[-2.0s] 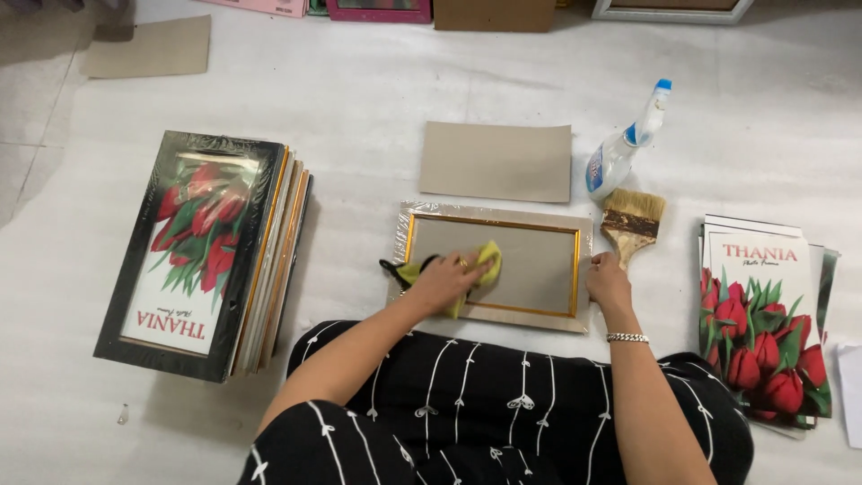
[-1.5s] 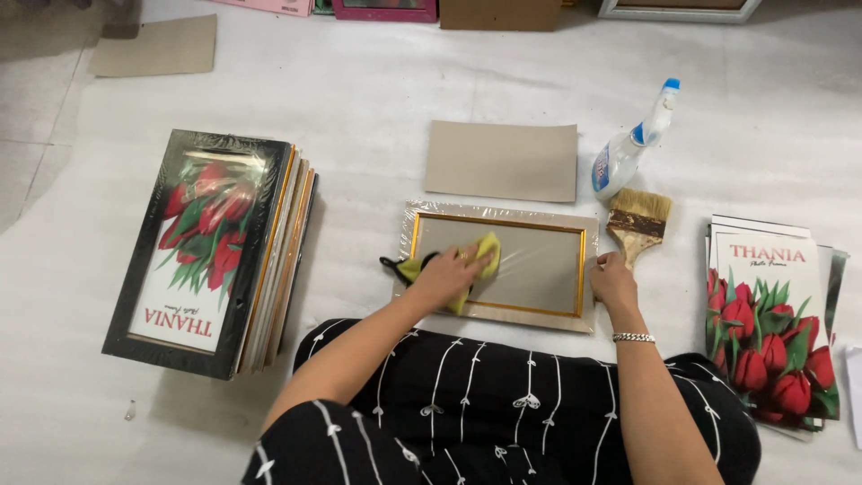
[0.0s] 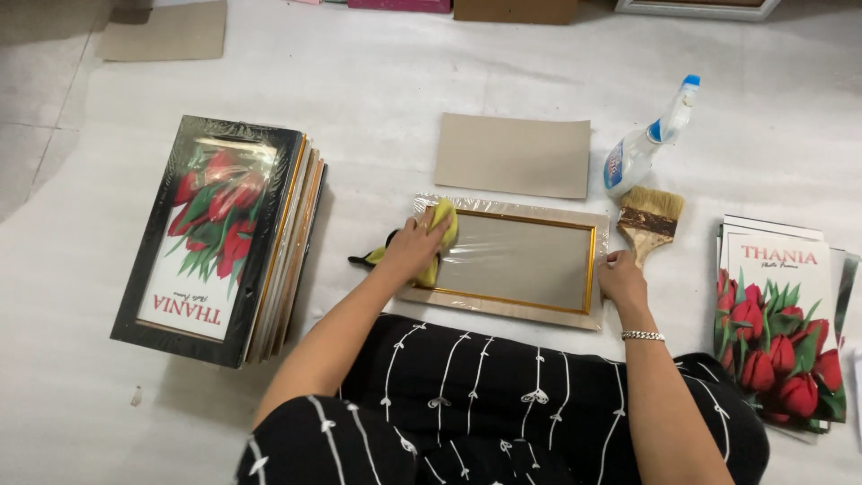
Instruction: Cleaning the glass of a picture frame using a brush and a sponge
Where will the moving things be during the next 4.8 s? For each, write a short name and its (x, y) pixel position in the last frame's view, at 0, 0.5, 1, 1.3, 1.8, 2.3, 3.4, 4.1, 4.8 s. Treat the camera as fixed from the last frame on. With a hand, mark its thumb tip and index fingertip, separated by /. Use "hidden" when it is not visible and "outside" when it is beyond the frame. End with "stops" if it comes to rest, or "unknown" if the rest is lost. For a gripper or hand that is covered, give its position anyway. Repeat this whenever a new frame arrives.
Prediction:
yellow cleaning cloth with black trim: (422, 244) (413, 247) (491, 239) (576, 251) (446, 247) (534, 272) (501, 279) (442, 282) (553, 298)
left hand: (438, 245)/(450, 214) (428, 249)/(434, 217) (515, 231)/(509, 202) (606, 251)/(614, 231) (462, 245)/(474, 221) (566, 265)/(568, 246) (523, 275)/(534, 259) (456, 294)/(480, 278) (587, 323)/(599, 319)

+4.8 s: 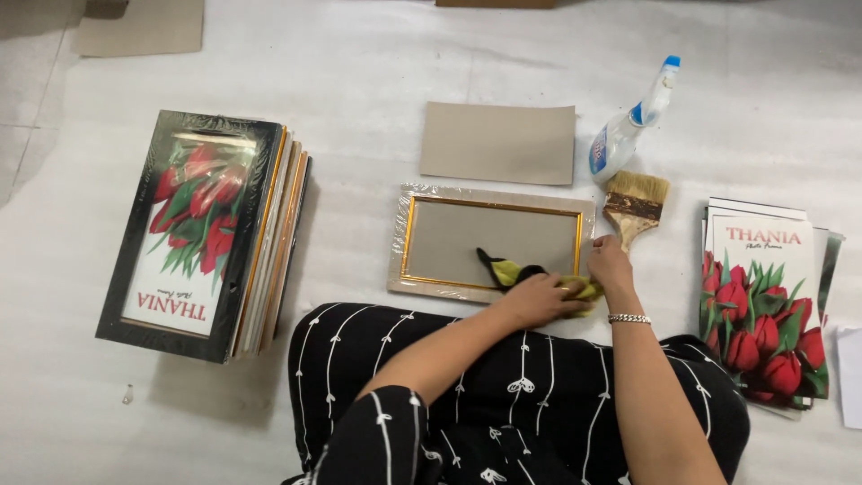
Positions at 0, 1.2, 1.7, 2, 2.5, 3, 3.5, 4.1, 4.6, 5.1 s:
yellow cleaning cloth with black trim: (541, 286) (547, 244) (405, 219) (364, 241) (353, 249) stops
gray cardboard backing sheet: (498, 143) (498, 143) (498, 143) (498, 143) (498, 143) (498, 143) (498, 143) (498, 143) (501, 134) (411, 147)
left hand: (575, 310)/(587, 306) (583, 255)/(595, 242) (428, 212)/(434, 190) (388, 228)/(378, 205) (423, 258)/(397, 235) (420, 248)/(402, 246) (409, 235)/(405, 243) (414, 245)/(410, 252) (406, 229)/(399, 221) (380, 195)/(370, 189)
right hand: (596, 251)/(597, 246) (598, 246)/(601, 243) (598, 251)/(600, 245) (594, 253)/(599, 246) (592, 262)/(608, 256) (585, 265)/(604, 259) (583, 262)/(597, 259) (562, 196)/(578, 181) (575, 166)/(576, 154) (534, 142)/(551, 121)

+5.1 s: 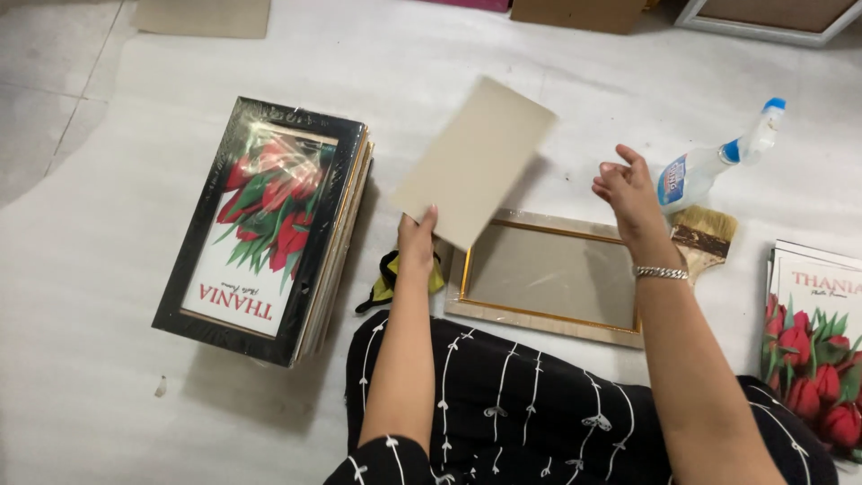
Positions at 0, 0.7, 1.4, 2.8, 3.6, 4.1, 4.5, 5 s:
beige picture frame with gold trim: (554, 279) (554, 279) (541, 266) (554, 237) (563, 132) (554, 125) (547, 120) (550, 117)
gray cardboard backing sheet: (474, 162) (432, 144) stops
clear spray bottle with blue nozzle: (710, 164) (710, 164) (710, 164) (710, 164) (710, 164) (710, 164) (720, 154) (747, 95)
left hand: (434, 207)/(420, 199) (412, 189)/(386, 199) (441, 234)/(439, 203) (446, 233)/(436, 217) (472, 130)/(463, 127) (499, 167)/(468, 125) (487, 164)/(465, 125) (490, 164)/(467, 127)
right hand: (606, 167)/(622, 147) (610, 270)/(607, 253) (625, 289)/(644, 279) (654, 274)/(660, 265) (622, 186)/(627, 160) (636, 174)/(651, 167) (723, 160)/(708, 174) (708, 131)/(774, 113)

